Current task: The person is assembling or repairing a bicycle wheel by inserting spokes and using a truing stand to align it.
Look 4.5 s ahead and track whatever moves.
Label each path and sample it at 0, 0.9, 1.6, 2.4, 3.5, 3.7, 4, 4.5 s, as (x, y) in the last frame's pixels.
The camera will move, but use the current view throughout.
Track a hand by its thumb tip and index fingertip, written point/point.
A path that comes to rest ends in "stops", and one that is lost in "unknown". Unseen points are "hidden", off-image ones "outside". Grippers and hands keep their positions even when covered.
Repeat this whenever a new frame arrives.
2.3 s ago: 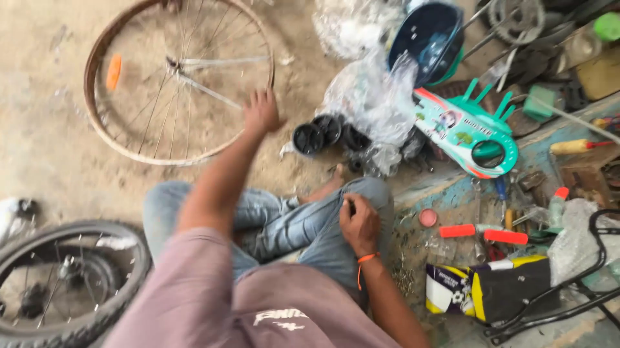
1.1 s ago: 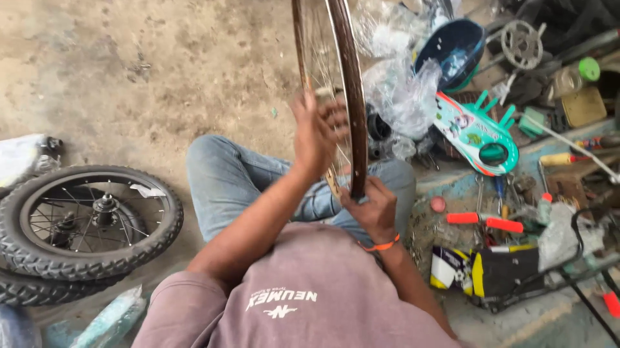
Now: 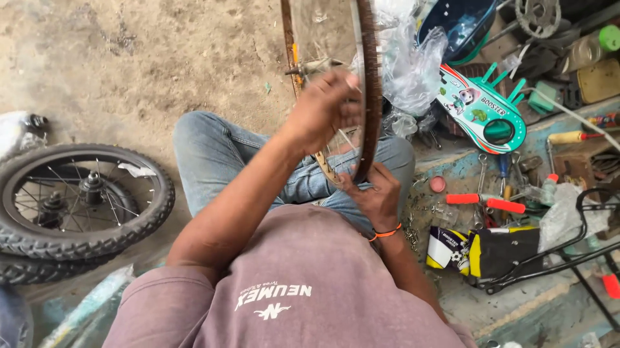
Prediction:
rusty spoked bicycle wheel: (331, 68) (339, 63) stops
small metal spoke nipple: hidden hidden hidden (397, 108) (395, 112) (395, 112) (378, 113) hidden
left hand: (349, 75)/(355, 80) (370, 104)/(370, 107) (360, 98)/(363, 100) (373, 97)/(381, 97) (372, 93)/(379, 91) (371, 92)/(378, 90) stops
right hand: (340, 175)/(353, 169) (342, 171)/(355, 162) (342, 172)/(354, 163) (404, 106)/(404, 99) (402, 116)/(405, 107) (393, 126)/(398, 116) (380, 128)/(378, 112) (401, 114)/(402, 105)

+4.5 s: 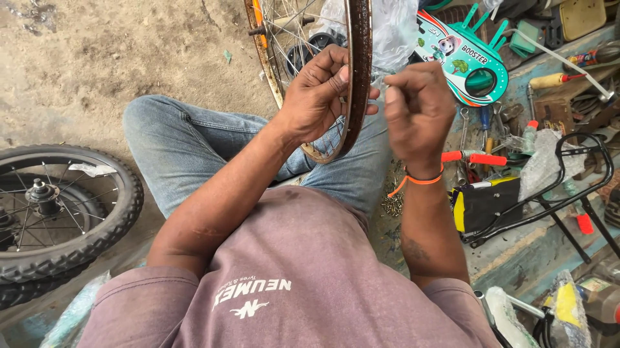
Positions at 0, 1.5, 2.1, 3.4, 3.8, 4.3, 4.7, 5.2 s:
rusty spoked bicycle wheel: (310, 34) (317, 35) (315, 33) (315, 34) (313, 32) (308, 32) (307, 33) (306, 17)
left hand: (345, 67)/(352, 62) (349, 66)/(356, 66) (350, 65)/(357, 62) (349, 68)/(373, 62) (348, 71)/(365, 62) (341, 71)/(363, 62) (341, 77)/(361, 67) (335, 72)/(355, 65)
right hand: (383, 91)/(385, 81) (367, 76)/(373, 66) (369, 77)/(372, 68) (366, 87)/(370, 73) (366, 86)/(369, 74) (361, 88)/(364, 78) (361, 90)/(365, 81) (361, 84)/(364, 74)

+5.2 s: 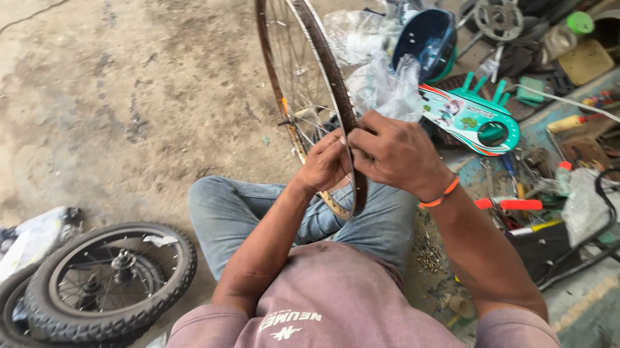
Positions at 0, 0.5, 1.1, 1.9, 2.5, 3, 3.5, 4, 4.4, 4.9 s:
rusty spoked bicycle wheel: (314, 104) (331, 112) (354, 127) (355, 117) (331, 102) (313, 95) (304, 100) (305, 102) (307, 102) (315, 96)
small metal spoke nipple: hidden hidden hidden hidden hidden (396, 158) (334, 140) (334, 144) hidden hidden
left hand: (343, 140)/(359, 132) (330, 136)/(336, 123) (346, 127)/(339, 121) (361, 107)/(326, 78) (347, 76)/(329, 52) (349, 167)/(330, 130) (326, 154)/(331, 133) (327, 134)/(332, 138) (326, 136)/(333, 139) (320, 138)/(323, 135)
right hand: (357, 148)/(357, 141) (403, 146)/(406, 137) (450, 222)/(452, 220) (442, 208)/(448, 206) (449, 218)/(456, 216) (402, 161)/(405, 152) (338, 146)/(339, 135) (334, 146)/(337, 137) (333, 147)/(334, 137) (336, 141)/(339, 133)

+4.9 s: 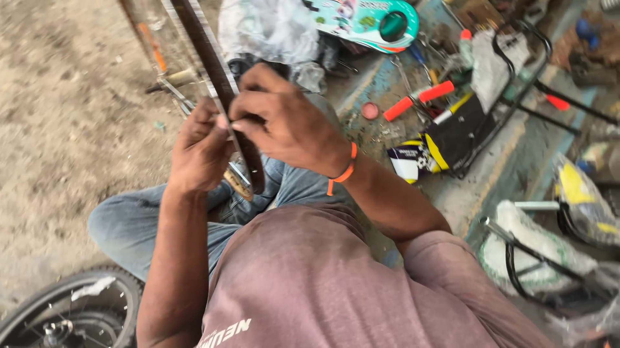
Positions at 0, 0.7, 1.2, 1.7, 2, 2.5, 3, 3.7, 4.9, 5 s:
rusty spoked bicycle wheel: (192, 72) (207, 82) (210, 81) (194, 78) (189, 90) (184, 89) (182, 90) (177, 90) (167, 91) (167, 90)
small metal spoke nipple: hidden hidden hidden hidden hidden (232, 129) (242, 125) (255, 119) (278, 110) (277, 111)
left hand: (224, 120)/(227, 116) (211, 117)/(219, 114) (214, 121)/(219, 113) (233, 129)/(236, 116) (229, 120)/(233, 116) (230, 117)/(233, 117) (229, 116)/(234, 118) (218, 116)/(226, 116) (208, 121)/(215, 121) (207, 121)/(215, 121)
right hand: (238, 122)/(237, 113) (227, 125)/(223, 116) (240, 120)/(238, 110) (241, 137)/(242, 127) (238, 137)/(235, 131) (240, 130)/(238, 122) (241, 128)/(240, 119) (260, 115)/(255, 116) (284, 108)/(277, 112) (284, 107)/(277, 113)

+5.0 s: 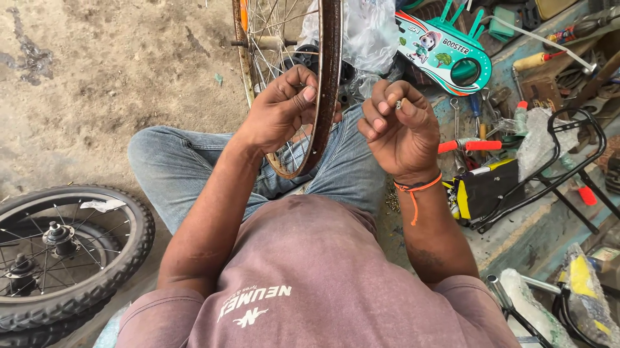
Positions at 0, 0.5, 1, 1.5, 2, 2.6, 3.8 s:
small metal spoke nipple: (398, 104) (340, 99) (329, 104) (331, 100) (332, 102) hidden (337, 105)
right hand: (409, 104)/(395, 106) (345, 105)/(351, 99) (334, 110)/(337, 102) (336, 105)/(337, 101) (337, 107)/(340, 103) (335, 106)/(336, 100) (339, 110)/(343, 99)

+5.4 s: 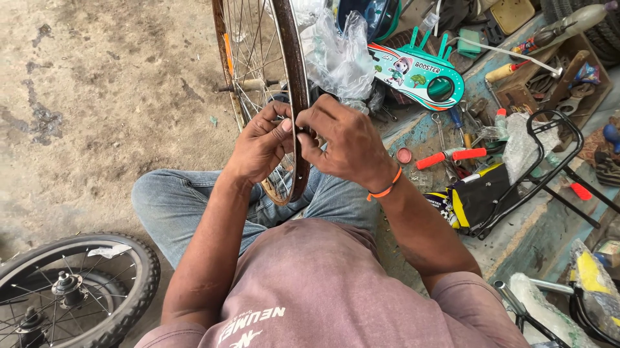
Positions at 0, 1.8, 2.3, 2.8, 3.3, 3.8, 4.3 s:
rusty spoked bicycle wheel: (263, 85) hidden hidden (252, 123) (282, 78) (274, 79) (270, 79)
clear plastic jar: hidden hidden (599, 252) (540, 225) (354, 182) (326, 188) (305, 187)
red jar lid: hidden hidden hidden (586, 251) (421, 177) (448, 186) (404, 247)
right hand: (302, 131)/(304, 124) (560, 256)/(580, 259) (615, 251)/(608, 257) (539, 237)/(524, 237) (412, 190)/(409, 168) (411, 208)/(438, 175) (397, 240)/(405, 204)

